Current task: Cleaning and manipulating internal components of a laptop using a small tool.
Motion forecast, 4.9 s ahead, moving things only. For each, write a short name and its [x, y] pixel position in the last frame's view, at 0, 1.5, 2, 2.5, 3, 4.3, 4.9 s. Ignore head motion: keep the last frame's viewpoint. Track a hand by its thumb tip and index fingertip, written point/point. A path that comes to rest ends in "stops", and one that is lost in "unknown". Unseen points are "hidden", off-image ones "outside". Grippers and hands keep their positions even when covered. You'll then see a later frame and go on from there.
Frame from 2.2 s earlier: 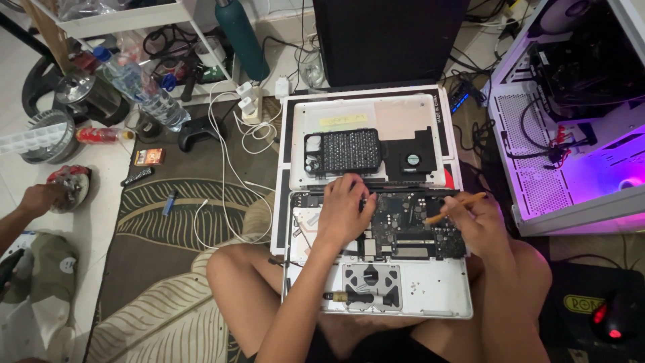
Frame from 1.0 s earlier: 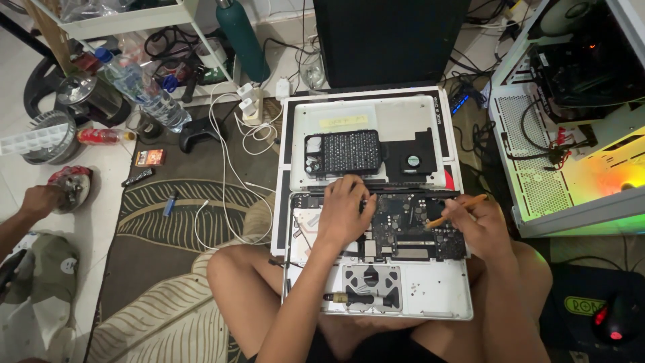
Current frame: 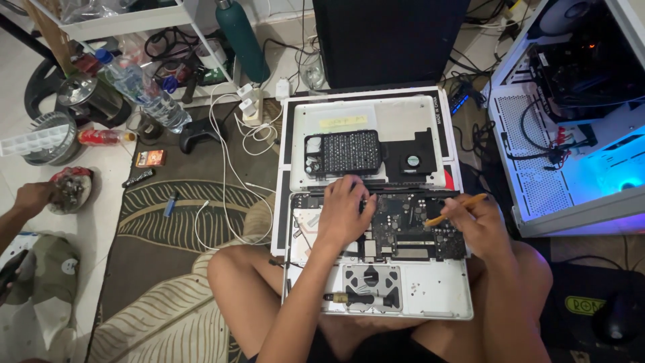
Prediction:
small orange-handled brush: [456, 210] [488, 207] [490, 219] [475, 207] [456, 215] [427, 217] [421, 227]
right hand: [450, 199]/[447, 222] [485, 202]/[478, 216] [487, 207]/[480, 218] [470, 202]/[460, 211] [453, 204]/[449, 224] [419, 219]/[422, 231] [412, 224]/[412, 236]

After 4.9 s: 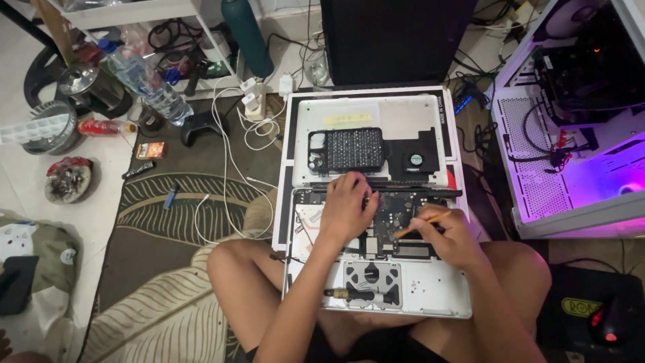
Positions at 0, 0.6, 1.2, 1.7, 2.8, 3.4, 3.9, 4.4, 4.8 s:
small orange-handled brush: [422, 224] [519, 204] [559, 209] [552, 212] [546, 208] [514, 201] [418, 212] stops
right hand: [413, 220]/[414, 233] [540, 201]/[523, 202] [583, 205]/[560, 207] [572, 206]/[551, 209] [566, 201]/[548, 207] [538, 197]/[531, 199] [411, 211]/[411, 217] [410, 206]/[411, 218] [408, 213]/[409, 221]

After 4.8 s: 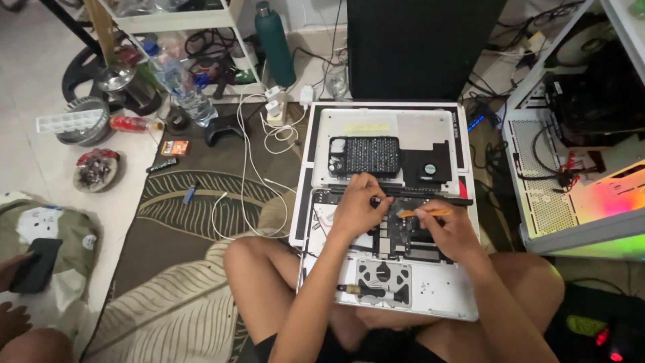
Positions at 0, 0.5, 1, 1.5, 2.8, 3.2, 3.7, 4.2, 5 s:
small orange-handled brush: [424, 213] [425, 216] [419, 217] [417, 218] [419, 222] [422, 221] [419, 222] [420, 223] [419, 230]
right hand: [418, 215]/[418, 223] [417, 217]/[414, 224] [411, 220]/[405, 218] [411, 219]/[408, 224] [414, 220]/[411, 238] [416, 217]/[412, 233] [414, 223]/[409, 232] [414, 224]/[409, 234] [412, 227]/[415, 245]

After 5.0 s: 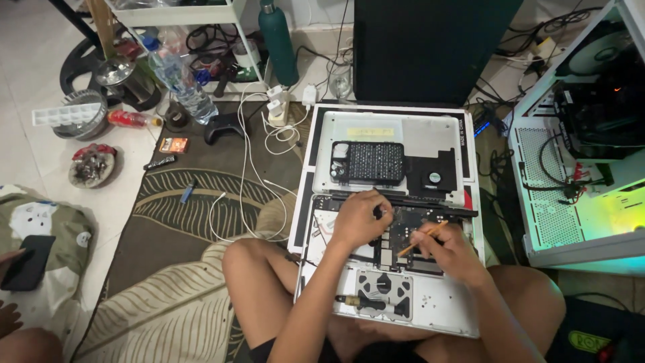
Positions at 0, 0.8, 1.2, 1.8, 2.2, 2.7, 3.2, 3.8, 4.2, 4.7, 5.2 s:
small orange-handled brush: [423, 238] [435, 236] [431, 237] [427, 236] [431, 240] [430, 241] [428, 240] [431, 238] [432, 238] [468, 227] [488, 220]
right hand: [416, 235]/[419, 253] [427, 233]/[432, 254] [423, 235]/[423, 252] [424, 236]/[422, 248] [424, 238]/[425, 255] [422, 239]/[427, 258] [423, 241]/[419, 251] [425, 238]/[424, 253] [425, 238]/[425, 253] [457, 228]/[451, 230] [487, 215]/[473, 216]

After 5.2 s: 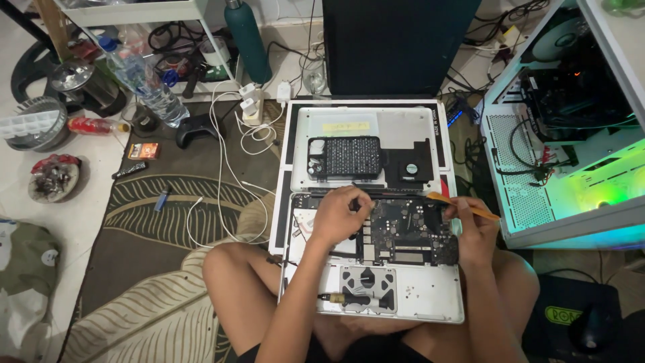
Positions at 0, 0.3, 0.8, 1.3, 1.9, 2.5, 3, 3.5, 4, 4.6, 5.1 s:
small orange-handled brush: [464, 206] [463, 206] [457, 208] [455, 208] [453, 210] stops
right hand: [463, 201]/[450, 202] [460, 201]/[450, 202] [452, 203]/[445, 205] [449, 204]/[442, 205] [446, 206]/[438, 207] [444, 206]/[440, 207] [445, 211]/[441, 208] [442, 209]/[439, 205] stops

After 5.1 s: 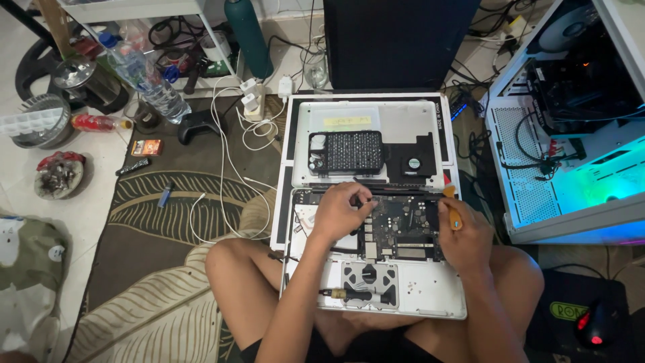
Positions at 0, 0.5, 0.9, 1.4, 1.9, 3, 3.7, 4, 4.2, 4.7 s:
small orange-handled brush: [453, 207] [448, 206] [445, 209] [447, 208] [448, 202] [450, 201] [440, 196] [433, 203] stops
right hand: [440, 203]/[440, 202] [436, 208]/[435, 200] [432, 211]/[430, 204] [432, 209]/[429, 204] [437, 202]/[433, 198] [438, 204]/[436, 201] [427, 193]/[422, 196] [425, 201]/[418, 207] stops

